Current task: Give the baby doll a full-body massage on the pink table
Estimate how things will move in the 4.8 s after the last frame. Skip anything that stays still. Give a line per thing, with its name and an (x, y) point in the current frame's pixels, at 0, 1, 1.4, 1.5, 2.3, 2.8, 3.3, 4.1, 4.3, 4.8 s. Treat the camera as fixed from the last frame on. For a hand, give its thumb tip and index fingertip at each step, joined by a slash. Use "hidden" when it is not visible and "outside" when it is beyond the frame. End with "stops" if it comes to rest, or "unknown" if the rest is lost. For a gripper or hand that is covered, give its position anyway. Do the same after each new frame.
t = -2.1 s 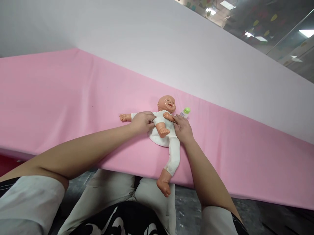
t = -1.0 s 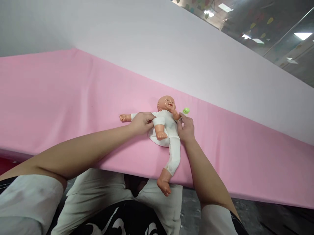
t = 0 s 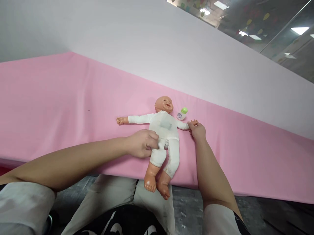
left hand: (157, 151)/(154, 155) (153, 136)/(155, 138) (155, 149)/(154, 152) (155, 144)/(155, 146) (153, 125)/(150, 126) (158, 149)/(155, 151) (154, 129)/(153, 129) (157, 150)/(149, 149) (156, 156)/(151, 157) (157, 137)/(156, 136)
right hand: (188, 122)/(190, 123) (186, 119)/(188, 114) (189, 123)/(191, 120) (190, 120)/(194, 117) (174, 122)/(170, 117) (191, 120)/(194, 119) (183, 119)/(187, 114) (192, 120)/(201, 118) (190, 124)/(197, 121) (175, 127)/(172, 121)

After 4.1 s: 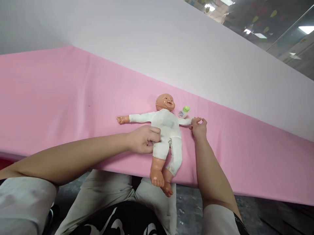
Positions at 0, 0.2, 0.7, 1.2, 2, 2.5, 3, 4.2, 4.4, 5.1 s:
baby doll with white cloth body: (165, 125) (165, 125) (163, 126) (157, 118) stops
left hand: (157, 147)/(149, 147) (155, 154)/(151, 154) (157, 135)/(156, 134) (152, 115)/(146, 112) (153, 120)/(145, 100) (149, 118)/(155, 101) (151, 121)/(160, 112) (149, 119)/(141, 96) (148, 120)/(151, 101) (148, 119)/(144, 100)
right hand: (193, 119)/(202, 117) (191, 123)/(198, 120) (176, 125)/(173, 119) (163, 135)/(162, 118) (168, 126)/(170, 118) (156, 138)/(161, 117) (161, 130)/(162, 116) (148, 163)/(149, 145) (157, 142)/(158, 128) (157, 139)/(160, 127)

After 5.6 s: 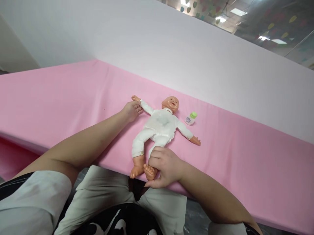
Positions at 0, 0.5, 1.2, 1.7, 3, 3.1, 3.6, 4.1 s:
left hand: (141, 103)/(142, 101) (163, 123)/(167, 107) (157, 111)/(159, 100) (141, 95)/(139, 98) (159, 116)/(166, 109) (157, 112)/(163, 105) (143, 102)/(141, 99) (159, 114)/(164, 109)
right hand: (143, 189)/(154, 171) (160, 152)/(164, 139) (156, 156)/(159, 141) (141, 191)/(149, 173) (163, 137)/(168, 127) (159, 145)/(164, 134) (141, 188)/(149, 167) (157, 154)/(161, 141)

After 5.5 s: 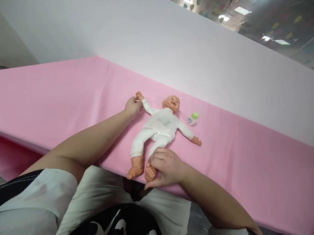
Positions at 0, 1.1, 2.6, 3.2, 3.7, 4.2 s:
left hand: (143, 101)/(140, 99) (156, 110)/(160, 105) (165, 121)/(167, 114) unknown
right hand: (142, 192)/(152, 170) (165, 141)/(171, 131) (171, 133)/(177, 123) (144, 191)/(154, 170) (155, 161)/(163, 157) (175, 127)/(178, 133)

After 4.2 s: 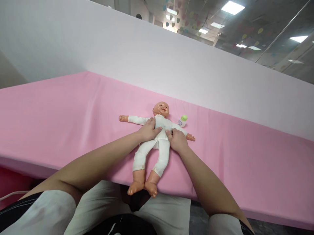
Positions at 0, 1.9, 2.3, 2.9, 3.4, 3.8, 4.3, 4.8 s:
baby doll with white cloth body: (160, 130) (152, 127) (155, 126) (156, 124) stops
right hand: (166, 130)/(170, 136) (161, 135)/(169, 123) (166, 132)/(172, 125) (153, 139)/(164, 125) (156, 141)/(164, 124) (162, 143)/(163, 125) stops

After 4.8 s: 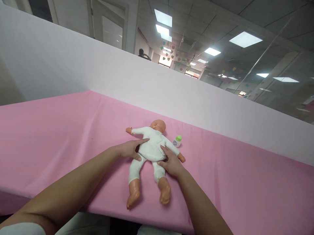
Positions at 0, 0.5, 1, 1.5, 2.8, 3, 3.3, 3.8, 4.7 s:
baby doll with white cloth body: (153, 144) (154, 145) (153, 146) (152, 146) (151, 147) (150, 148) (150, 150) stops
right hand: (159, 163)/(161, 146) (156, 161)/(156, 154) (155, 164)/(152, 160) (155, 158)/(153, 157) (158, 155)/(155, 151) (156, 156)/(153, 154) (157, 154)/(154, 152) (155, 155)/(154, 147) (154, 156)/(153, 144)

